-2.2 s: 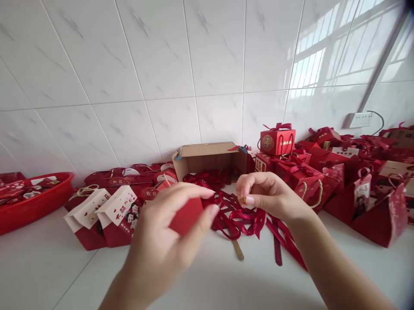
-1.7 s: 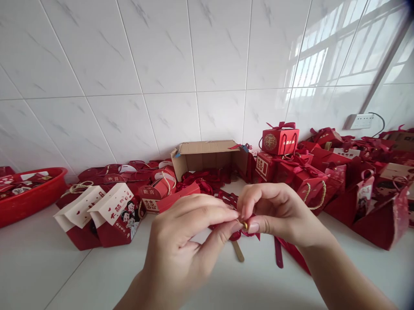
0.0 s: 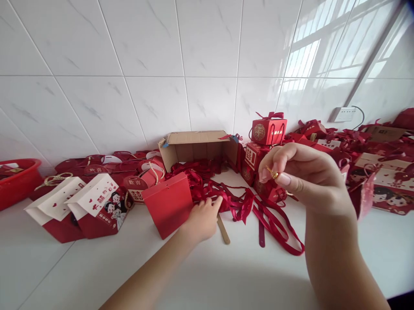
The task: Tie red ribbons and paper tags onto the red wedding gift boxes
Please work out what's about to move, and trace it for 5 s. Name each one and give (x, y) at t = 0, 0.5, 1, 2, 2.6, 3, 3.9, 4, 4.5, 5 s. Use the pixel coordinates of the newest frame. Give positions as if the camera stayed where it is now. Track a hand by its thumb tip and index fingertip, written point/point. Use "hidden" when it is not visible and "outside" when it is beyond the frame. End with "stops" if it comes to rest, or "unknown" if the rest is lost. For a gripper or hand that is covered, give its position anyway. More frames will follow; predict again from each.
plain red gift box: (168, 205) (168, 205) (168, 205) (168, 205) (168, 205) (166, 207) (206, 206) (204, 208) (202, 206) (211, 196)
small gold fastener: (276, 176) (271, 179) (263, 185) (211, 181) (214, 186) (215, 189) (207, 186) (211, 186) (211, 188) (220, 180)
dark red handle strap: hidden hidden (211, 213) (209, 208) (221, 212) (209, 215) (204, 207) (207, 207) (210, 203) (211, 198)
red satin ribbon: hidden hidden (240, 209) (219, 264) stops
left hand: (212, 218)/(220, 201) (214, 214)/(211, 216) (207, 187)/(204, 185) (202, 181)/(202, 183) (169, 174)/(162, 171) (165, 187)/(156, 181) (197, 172)/(194, 179) (197, 175)/(194, 181) (199, 179)/(197, 182) (232, 205)/(204, 181)
right hand: (276, 177)/(279, 178) (271, 180)/(277, 182) (262, 186)/(268, 187) (213, 191)/(219, 197) (215, 184)/(219, 181) (215, 187)/(220, 190) (214, 186)/(214, 187) (213, 186)/(213, 187) (216, 190)/(214, 190) (222, 181)/(225, 180)

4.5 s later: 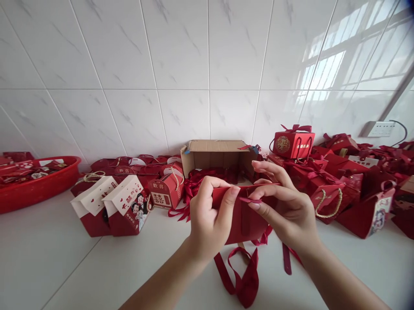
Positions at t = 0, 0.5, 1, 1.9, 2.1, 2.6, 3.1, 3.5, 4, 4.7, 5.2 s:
plain red gift box: (239, 217) (248, 208) (258, 213) (265, 230) (268, 230) (272, 231) (263, 243) (258, 234) (254, 230) (234, 252) (337, 255)
small gold fastener: (246, 199) (255, 192) (255, 190) hidden hidden hidden hidden hidden (245, 207) hidden hidden
dark red handle strap: (246, 215) (244, 209) (227, 191) (228, 231) (227, 227) (232, 259) (231, 246) (221, 236) (221, 211) (231, 201) (278, 200)
left hand: (233, 188)/(231, 191) (270, 220)/(241, 191) (218, 194)/(210, 205) (243, 224)/(260, 228) (249, 216)/(266, 218) (240, 247)/(280, 255) (237, 229)/(267, 237) (224, 218)/(245, 229) (231, 219)/(234, 206) (236, 204)/(246, 198) (213, 187)/(212, 176)
right hand: (251, 202)/(251, 202) (256, 193)/(262, 192) (256, 192)/(267, 186) (264, 247)/(284, 257) (267, 245)/(288, 256) (268, 242)/(277, 216) (258, 230)/(257, 225) (252, 229)/(252, 227) (248, 211)/(247, 207) (239, 216)/(235, 213) (350, 222)/(345, 217)

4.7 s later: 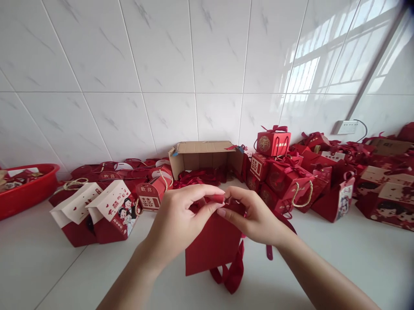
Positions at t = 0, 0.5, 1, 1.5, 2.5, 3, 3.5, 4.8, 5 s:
plain red gift box: (213, 241) (304, 237) (335, 219) stops
red and cream gift box with wedding couple picture: (115, 213) (115, 213) (115, 213) (115, 213) (115, 213) (108, 217) (125, 224) (182, 233) (182, 233)
dark red handle strap: (217, 199) (259, 195) (304, 192) (351, 188) stops
dark red handle strap: hidden hidden hidden hidden hidden hidden hidden (259, 178) (211, 231)
red satin ribbon: (232, 276) (232, 276) (232, 276) (224, 278) (221, 272) stops
white paper tag with red print: hidden hidden hidden (235, 200) (235, 200) (232, 192) (262, 200) (257, 215) (257, 215)
left hand: (217, 200)/(225, 194) (193, 186)/(192, 176) (164, 178)/(158, 168) (160, 183)/(158, 182) (167, 255)/(173, 232) (124, 199)/(110, 191) (120, 211)/(103, 202) (134, 178)/(134, 165) (194, 199)/(201, 181)
right hand: (220, 210)/(217, 209) (313, 209)/(311, 205) (342, 205)/(369, 196) (244, 302)/(231, 277) (242, 202)/(238, 190) (245, 190)/(243, 188) (260, 168)/(259, 169) (291, 196)/(279, 199) (249, 206)/(234, 217)

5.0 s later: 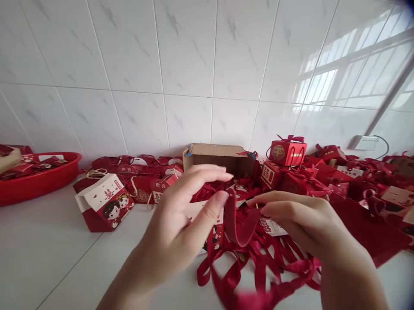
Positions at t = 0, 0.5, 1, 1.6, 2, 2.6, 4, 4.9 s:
red and cream gift box with wedding couple picture: (208, 228) (208, 228) (208, 228) (208, 228) (208, 228) (208, 228) (238, 205) (240, 203)
dark red handle strap: (238, 231) (232, 218) (237, 217) (233, 226) (239, 227) (234, 221) (232, 208) (234, 214)
small gold fastener: (257, 206) (240, 197) (242, 208) hidden hidden hidden hidden (244, 189)
left hand: (226, 199)/(233, 182) (236, 201)/(239, 204) (238, 211)/(255, 205) (242, 210)/(242, 214) (243, 213)/(244, 218) (233, 208)/(237, 212) (223, 182)/(217, 178) (229, 191)/(224, 188)
right hand: (272, 212)/(258, 220) (255, 209)/(245, 217) (257, 220)/(243, 222) (253, 217)/(245, 224) (247, 223)/(250, 224) (244, 218)/(242, 221) (246, 198)/(247, 204) (247, 195)/(247, 194)

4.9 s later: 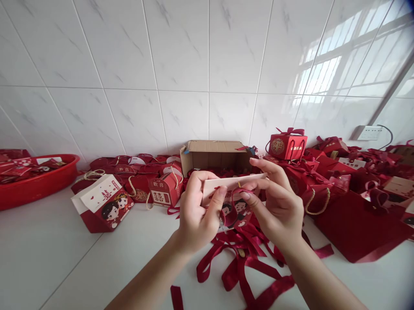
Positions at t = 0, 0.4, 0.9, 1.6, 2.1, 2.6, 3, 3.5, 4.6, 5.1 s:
red and cream gift box with wedding couple picture: (233, 201) (234, 200) (248, 195) (243, 195) (239, 207) (236, 207) (233, 211) (232, 209) (237, 189) (241, 187)
dark red handle strap: (230, 211) (230, 211) (236, 218) (215, 184) (202, 176) (211, 192) (211, 194) (211, 201) (226, 223) (228, 226)
small gold fastener: (239, 185) (236, 185) (251, 179) (244, 181) (232, 196) (232, 202) (232, 207) (231, 206) hidden (240, 198)
left hand: (224, 188)/(219, 185) (225, 186)/(219, 184) (242, 202)/(223, 173) (205, 188)/(208, 186) (193, 170)/(196, 164) (220, 185)/(225, 189) (220, 187)/(223, 192) (227, 196)/(232, 201) (227, 206)/(250, 212) (226, 208)/(250, 215)
right hand: (243, 192)/(242, 191) (242, 189)/(240, 188) (251, 181)/(263, 177) (245, 183)/(258, 179) (237, 199)/(246, 197) (235, 204)/(243, 203) (236, 208)/(246, 203) (235, 210)/(245, 204) (247, 205)/(248, 213) (251, 204)/(250, 215)

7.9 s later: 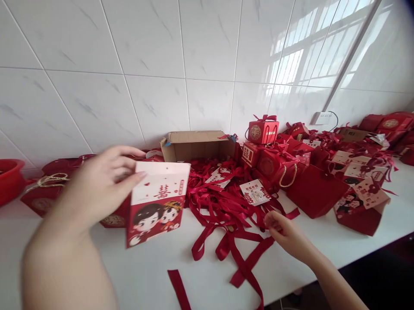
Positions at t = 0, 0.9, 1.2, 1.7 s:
right hand: (276, 228)/(269, 226) (233, 175)/(235, 172) (236, 179)/(237, 176) (235, 179)/(235, 177)

